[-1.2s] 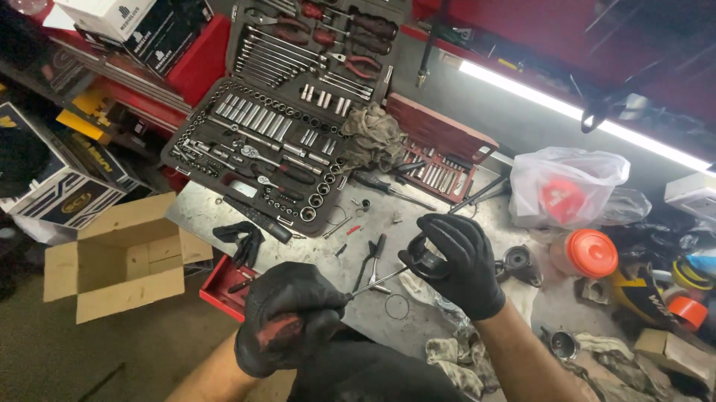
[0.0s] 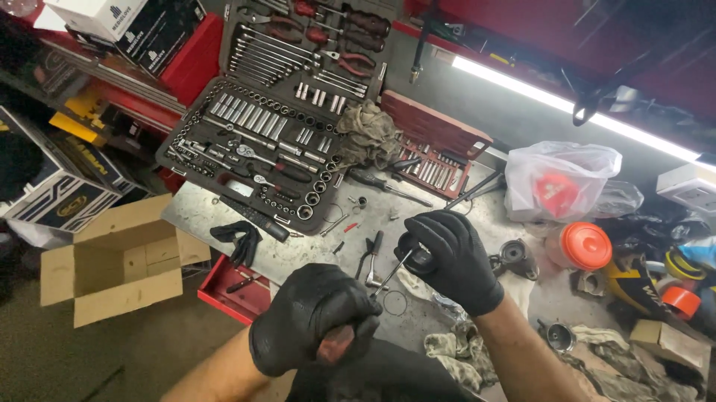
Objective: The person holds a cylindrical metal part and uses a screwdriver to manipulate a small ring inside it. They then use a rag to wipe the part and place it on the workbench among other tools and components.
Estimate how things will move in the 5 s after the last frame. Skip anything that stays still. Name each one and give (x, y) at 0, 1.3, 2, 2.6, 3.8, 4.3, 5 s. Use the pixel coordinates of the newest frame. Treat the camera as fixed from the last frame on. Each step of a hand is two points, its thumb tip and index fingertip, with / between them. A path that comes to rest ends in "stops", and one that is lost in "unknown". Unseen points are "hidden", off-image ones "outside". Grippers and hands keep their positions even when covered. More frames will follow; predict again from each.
cylindrical metal housing: (417, 254) (441, 252) (420, 275) (428, 294) (428, 290) (472, 325) (435, 284)
long screwdriver with red and black handle: (371, 297) (329, 272) (410, 289) (394, 270) (339, 260) stops
small dirty rag: (459, 355) (459, 355) (459, 355) (454, 345) (504, 340) (499, 328) (523, 337)
left hand: (376, 314)/(369, 312) (358, 262)/(347, 268) (417, 295)/(410, 261) (426, 307)/(425, 290) (428, 307)/(438, 276) (476, 345)/(486, 290) (449, 303)/(457, 264)
right hand: (403, 247)/(411, 223) (410, 262)/(432, 223) (443, 293)/(435, 270) (441, 356)/(458, 335) (477, 358)/(498, 346) (485, 328)/(499, 324) (457, 269)/(438, 267)

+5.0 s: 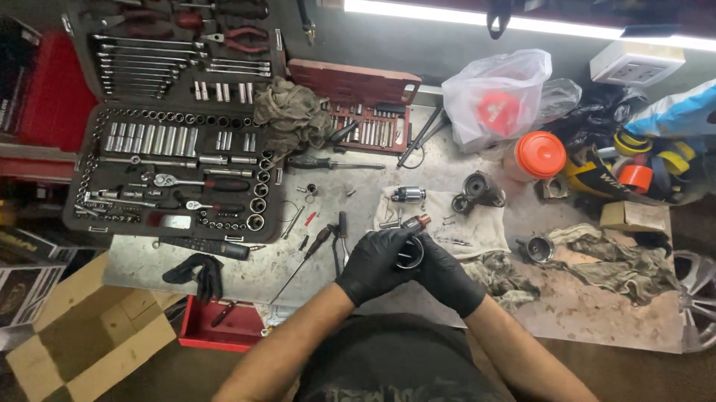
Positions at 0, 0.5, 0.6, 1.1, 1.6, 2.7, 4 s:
cylindrical metal housing: (407, 252) (402, 240) (407, 254) (378, 243) (366, 223) stops
small dirty rag: (499, 279) (499, 279) (499, 279) (499, 279) (483, 296) (366, 294) (390, 295)
thin black ring: (380, 277) (380, 277) (380, 277) (380, 277) (380, 277) (349, 254) (349, 259)
left hand: (423, 271)/(419, 229) (410, 245)/(393, 230) (425, 266)/(411, 241) (395, 253)/(380, 223) (371, 237)/(368, 210) (349, 273)/(342, 259) (364, 278)/(363, 281)
right hand: (424, 228)/(406, 232) (449, 213)/(401, 219) (442, 215)/(395, 222) (466, 219)/(427, 214) (497, 312)/(496, 304) (372, 320)/(367, 303) (401, 294)/(388, 270)

